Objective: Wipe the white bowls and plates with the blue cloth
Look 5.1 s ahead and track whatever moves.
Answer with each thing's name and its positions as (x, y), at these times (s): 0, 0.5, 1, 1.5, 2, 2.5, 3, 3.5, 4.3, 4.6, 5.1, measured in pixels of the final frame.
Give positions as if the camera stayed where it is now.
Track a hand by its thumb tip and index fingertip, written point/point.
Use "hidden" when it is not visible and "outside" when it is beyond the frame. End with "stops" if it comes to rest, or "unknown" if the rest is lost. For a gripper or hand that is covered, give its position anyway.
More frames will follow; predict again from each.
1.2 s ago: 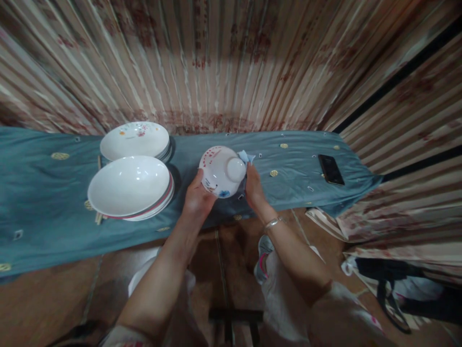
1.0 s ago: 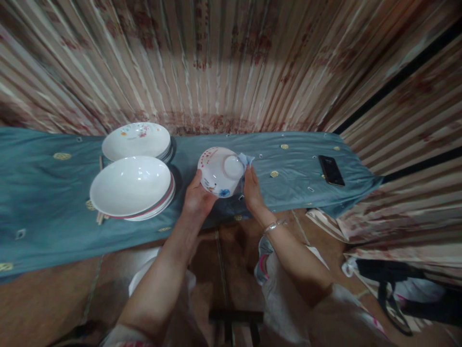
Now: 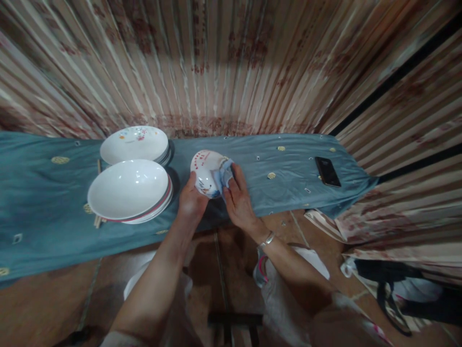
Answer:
white bowl with red and blue pattern: (209, 172) (209, 171) (204, 172) (214, 169) (218, 171) (222, 170) (220, 170) (213, 174) (223, 179) (221, 177) (226, 181)
blue cloth: (223, 175) (225, 175) (215, 183) (219, 180) (229, 181) (232, 189) (235, 190) (240, 180) (231, 171) (221, 177) (233, 174)
left hand: (194, 169)/(207, 160) (195, 168)/(209, 159) (191, 171)/(205, 162) (207, 171)/(214, 171) (211, 173)/(213, 179) (215, 172)/(216, 185) (215, 173)/(214, 185) (201, 168)/(209, 167) (219, 175)/(224, 174) (218, 179)/(219, 176) (221, 177)/(224, 179)
right hand: (226, 188)/(223, 171) (229, 185)/(227, 167) (220, 197)/(214, 175) (225, 182)/(226, 162) (233, 173)/(228, 174) (232, 181)/(230, 188) (234, 184)/(227, 184) (238, 188)/(236, 172) (236, 175)/(235, 158) (223, 187)/(220, 167) (239, 169)/(233, 155)

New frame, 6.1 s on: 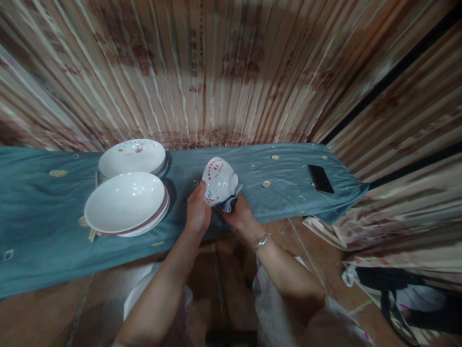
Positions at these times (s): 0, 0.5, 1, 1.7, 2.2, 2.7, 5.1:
white bowl with red and blue pattern: (219, 181) (216, 179) (206, 181) (203, 182) (201, 184) hidden (216, 189)
blue cloth: (230, 201) (220, 210) (227, 201) (214, 191) (207, 193) (208, 191) hidden
left hand: (205, 179)/(213, 178) (207, 180)/(213, 181) (191, 176)/(203, 173) (189, 180)/(204, 173) (188, 183)/(200, 173) unknown
right hand: (230, 186)/(223, 184) (216, 198)/(214, 201) (227, 189)/(223, 193) (220, 197)/(218, 177) (217, 201)/(208, 181) (216, 192)/(213, 171) unknown

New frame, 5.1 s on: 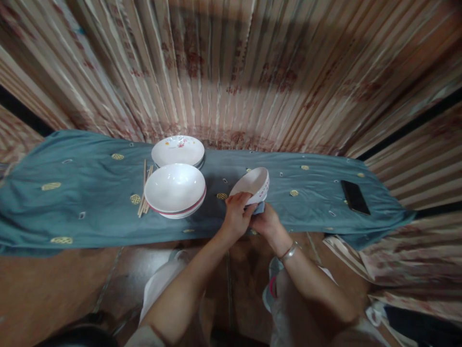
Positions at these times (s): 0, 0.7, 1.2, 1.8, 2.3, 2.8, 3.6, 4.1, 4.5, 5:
white bowl with red and blue pattern: (250, 188) (254, 195) (255, 194) (262, 191) (268, 193) stops
blue cloth: hidden (265, 213) (264, 215) (276, 203) (257, 192) (254, 201) (252, 191) (252, 200) (248, 189) (257, 199)
left hand: (256, 204)/(258, 202) (253, 213)/(257, 214) (253, 216)/(250, 191) (244, 198)/(241, 194) (252, 201)/(245, 193) (255, 201)/(242, 188) stops

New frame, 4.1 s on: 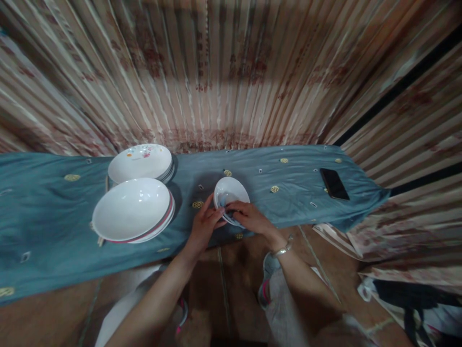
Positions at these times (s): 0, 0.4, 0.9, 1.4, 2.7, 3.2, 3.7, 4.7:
white bowl with red and blue pattern: (232, 200) (232, 199) (232, 200) (233, 194) hidden hidden (263, 158) (263, 158)
blue cloth: (228, 206) (223, 194) (232, 204) (256, 222) hidden hidden (225, 196) (174, 230)
left hand: (225, 207)/(215, 193) (225, 207)/(215, 193) (224, 208)/(215, 193) (225, 202)/(217, 192) (244, 208)/(239, 197) (231, 213)/(227, 202) (220, 219)/(214, 202) (118, 225)/(107, 208)
right hand: (233, 214)/(221, 213) (227, 206)/(218, 196) (231, 212)/(234, 221) (255, 199)/(254, 206) unknown

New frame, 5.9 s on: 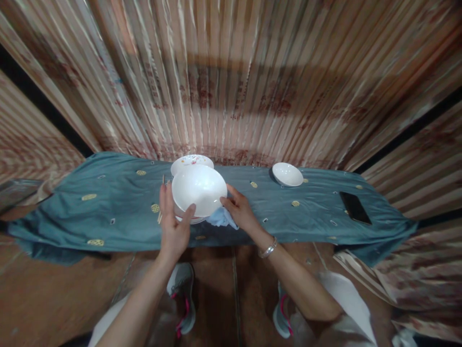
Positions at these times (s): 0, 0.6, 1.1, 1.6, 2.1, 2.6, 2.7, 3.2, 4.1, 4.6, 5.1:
white bowl with red and blue pattern: (287, 174) (287, 174) (287, 174) (282, 174) (280, 172) stops
blue cloth: (222, 219) (256, 224) (282, 192) (278, 187) (265, 191) (250, 195) (246, 196) (243, 203) (245, 198) (247, 206) (243, 201)
white bowl: (199, 191) (239, 199) (244, 200) (242, 199) (242, 199) (243, 200) (243, 199) (246, 199) stops
right hand: (220, 198)/(217, 187) (254, 207)/(249, 199) (285, 184)/(284, 188) (285, 183)/(282, 181) unknown

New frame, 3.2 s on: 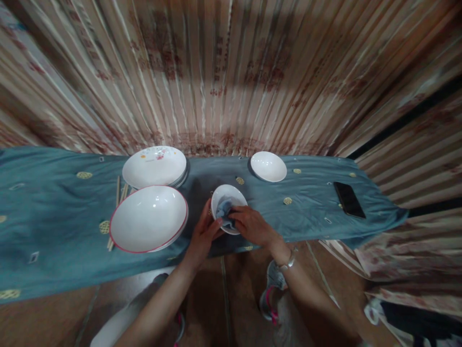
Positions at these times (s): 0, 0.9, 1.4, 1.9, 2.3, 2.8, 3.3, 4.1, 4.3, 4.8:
blue cloth: (226, 210) (228, 202) (231, 212) (224, 211) (226, 198) (227, 204) (228, 214) (228, 197) (228, 197) (232, 204)
right hand: (235, 221)/(225, 224) (236, 209)/(226, 197) (242, 218)/(232, 219) (228, 221)/(212, 215) (225, 218)/(217, 198) (238, 214)/(228, 205) (238, 222)/(228, 224) (226, 215)/(219, 199) (230, 212)/(223, 195) (240, 211)/(233, 207)

